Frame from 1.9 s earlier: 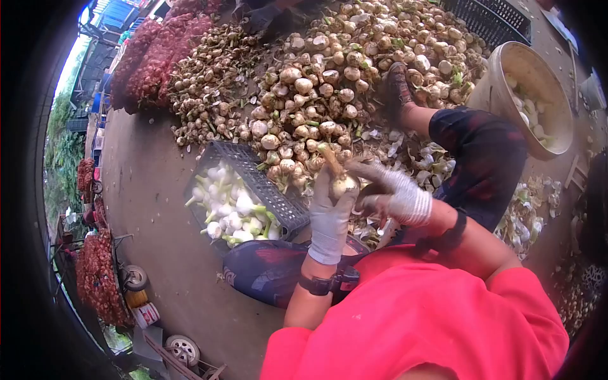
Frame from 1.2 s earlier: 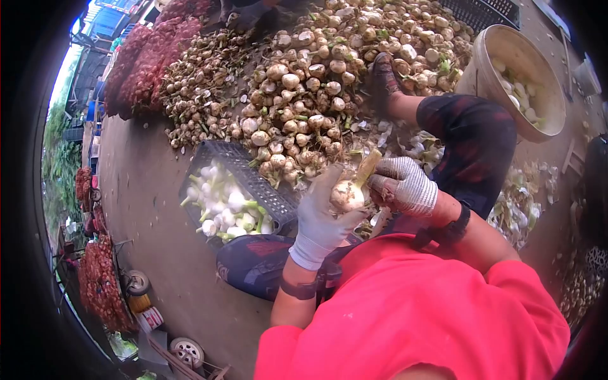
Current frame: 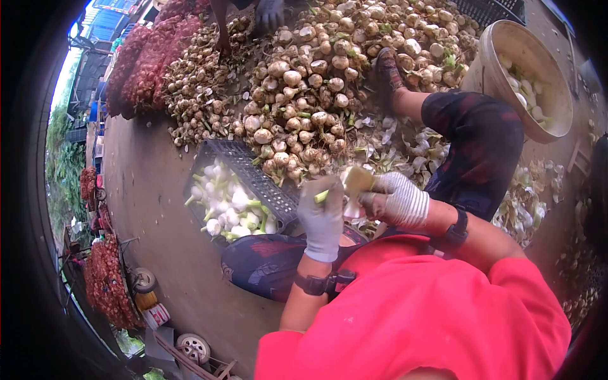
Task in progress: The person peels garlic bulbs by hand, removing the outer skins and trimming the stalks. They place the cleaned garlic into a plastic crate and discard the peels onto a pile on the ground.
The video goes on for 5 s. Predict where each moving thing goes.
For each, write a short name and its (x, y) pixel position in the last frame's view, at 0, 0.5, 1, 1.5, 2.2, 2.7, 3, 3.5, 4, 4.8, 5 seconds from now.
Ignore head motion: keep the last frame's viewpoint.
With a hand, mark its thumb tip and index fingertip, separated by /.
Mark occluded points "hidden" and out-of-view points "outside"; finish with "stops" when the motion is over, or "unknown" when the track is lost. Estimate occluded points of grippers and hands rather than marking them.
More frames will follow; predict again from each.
garlic bulb with long stalk: (340, 197) (275, 175) hidden hidden hidden hidden hidden hidden hidden hidden hidden
large garlic bulb: hidden hidden hidden hidden (344, 182) (352, 207) (353, 185) (337, 200) (316, 193) (307, 217) (308, 210)
left hand: (336, 189)/(329, 178) (246, 182)/(259, 172) (345, 173)/(354, 163) (339, 152)/(345, 144) (354, 201)/(330, 165) (355, 221)/(344, 185) (338, 198)/(343, 177) (337, 185)/(338, 182) (295, 192)/(306, 187) (277, 229)/(286, 209) (276, 221)/(287, 198)
right hand: (360, 200)/(355, 203) (442, 248)/(434, 254) (409, 164)/(387, 143) (423, 135)/(403, 116) (356, 167)/(352, 171) (365, 196)/(362, 199) (377, 197)/(372, 202) (366, 217)/(357, 221) (404, 167)/(396, 151) (407, 221)/(408, 215) (424, 169)/(412, 154)

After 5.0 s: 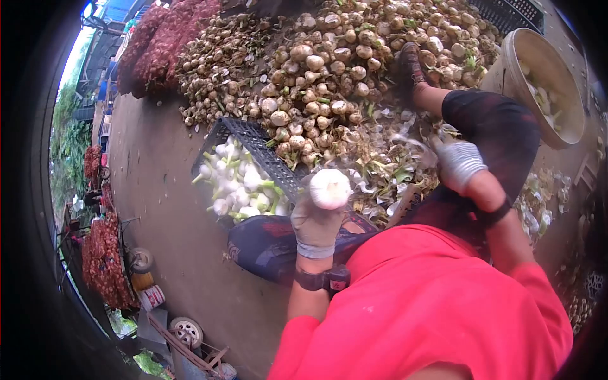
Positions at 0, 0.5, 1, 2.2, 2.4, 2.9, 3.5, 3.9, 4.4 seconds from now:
garlic bulb: hidden hidden (310, 126) (366, 177) (369, 181) (329, 170) (346, 178) (329, 172) (364, 173)
left hand: (296, 198)/(309, 174) (250, 185)/(241, 180) (320, 136)/(315, 126) (368, 179)/(371, 168) (362, 182)/(359, 166) (293, 174)/(310, 178) (316, 169)/(332, 166) (304, 178)/(312, 168) (357, 202)/(367, 198)
right hand: (446, 159)/(435, 143) (399, 167)/(391, 154) (390, 144)/(377, 139) (383, 185)/(372, 186) (395, 169)/(388, 180) (406, 204)/(407, 200) (387, 187)/(370, 171) (387, 182)/(374, 157) (381, 177)/(381, 174)

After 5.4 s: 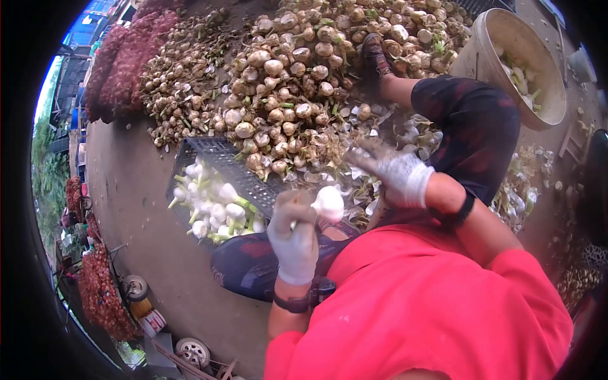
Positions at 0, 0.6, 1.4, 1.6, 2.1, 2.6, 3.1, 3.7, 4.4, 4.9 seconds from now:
garlic bulb: (329, 203) (494, 24) hidden hidden hidden hidden hidden hidden hidden hidden
garlic bulb with green stalk: hidden (362, 98) (331, 178) (325, 194) (329, 178) (333, 186) (335, 183) (274, 191) (325, 207) (328, 229)
small garlic bulb: hidden hidden hidden hidden hidden hidden hidden (300, 129) (317, 180) (334, 208)
left hand: (315, 222)/(315, 221) (368, 116)/(370, 96) (337, 189)/(323, 161) (333, 210)/(315, 176) (330, 212)/(318, 166) (311, 177)/(330, 159) (321, 169)/(324, 156) (257, 180)/(273, 182) (326, 193)/(314, 160) (345, 219)/(325, 182)
right hand: (387, 185)/(350, 155) (478, 99)/(470, 69) (341, 161)/(341, 168) (350, 180)/(343, 182) (350, 200)/(343, 206) (384, 173)/(382, 151) (349, 173)/(353, 175) (319, 140)/(302, 130) (338, 155)/(322, 145) (348, 188)/(348, 202)

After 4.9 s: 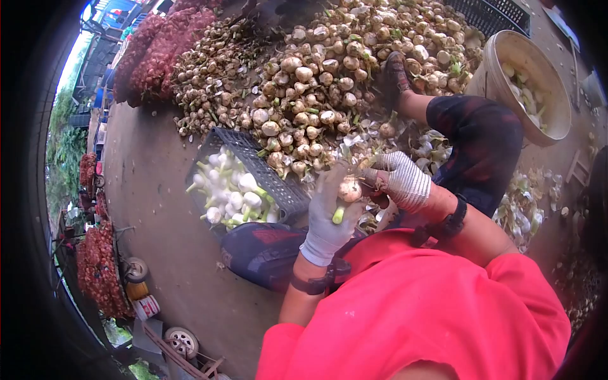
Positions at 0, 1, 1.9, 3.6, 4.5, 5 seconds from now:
garlic bulb with green stalk: (341, 209) (323, 207) (308, 229) hidden hidden hidden
small garlic bulb: (349, 190) (351, 213) (324, 212) hidden hidden hidden
brownish garlic bulb with green stalk: (387, 130) (387, 130) (387, 130) (387, 130) (346, 173) (349, 190)
left hand: (357, 202)/(343, 166) (342, 196)/(340, 180) (304, 220)/(314, 209) (411, 106)/(413, 113) (350, 180)/(322, 145) (356, 194)/(332, 161)
right hand: (362, 172)/(361, 187) (360, 196)/(351, 199) (386, 187)/(388, 184) (468, 79)/(456, 56) (354, 136)/(349, 141) (356, 171)/(351, 178)

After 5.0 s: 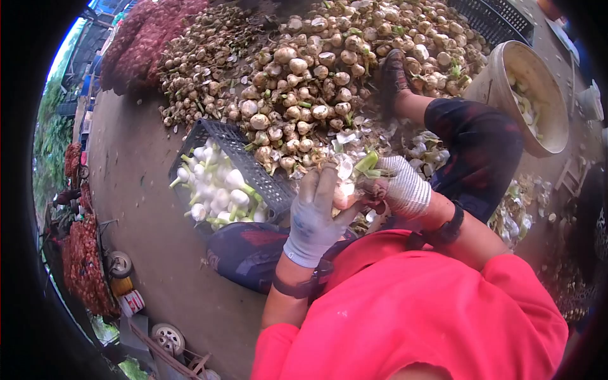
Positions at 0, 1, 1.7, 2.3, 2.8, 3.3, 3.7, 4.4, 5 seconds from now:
brownish garlic bulb with green stalk: (346, 194) (342, 173) (329, 165) (327, 178) (305, 185) (310, 179) (321, 178) hidden hidden
small garlic bulb with green stalk: hidden hidden hidden hidden hidden hidden hidden (356, 188) (380, 204)
left hand: (357, 201)/(335, 167) (338, 220)/(333, 176) (334, 168)/(324, 154) (297, 180)/(310, 162) (272, 176)/(287, 166) (300, 161)/(298, 158) (321, 154)/(321, 153) (363, 192)/(349, 165) (385, 215)/(377, 183)
right hand: (359, 178)/(352, 185) (359, 209)/(342, 196) (340, 183)/(348, 177) (346, 174)/(353, 168) (398, 168)/(377, 145) (358, 170)/(356, 176) (366, 161)/(362, 139) (383, 170)/(374, 161) (395, 191)/(381, 189)

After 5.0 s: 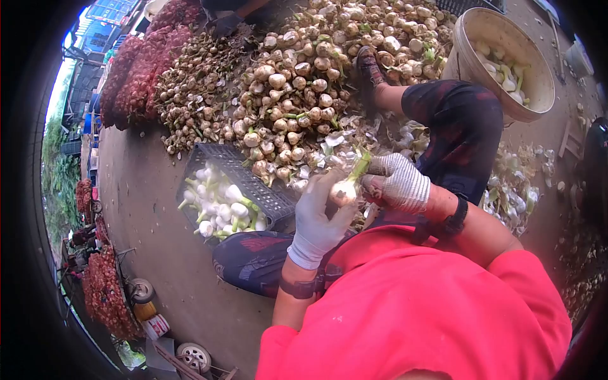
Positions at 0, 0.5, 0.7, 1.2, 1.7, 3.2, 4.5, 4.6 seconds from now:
small garlic bulb with green stalk: (344, 193) (338, 174) (341, 177) (311, 222) (286, 172) (335, 129) (427, 16) (412, 7)
left hand: (352, 203)/(338, 173) (332, 182)/(336, 163) (337, 182)/(330, 172) (294, 213)/(304, 208) (265, 185)/(274, 177) (329, 179)/(336, 170) (346, 127)/(332, 128) (342, 129)/(332, 128)
right hand: (361, 179)/(349, 180) (366, 171)/(351, 180) (355, 194)/(343, 196) (374, 176)/(368, 180) (391, 147)/(371, 115) (343, 172)/(340, 155) (460, 26)/outside (435, 47)/(439, 21)

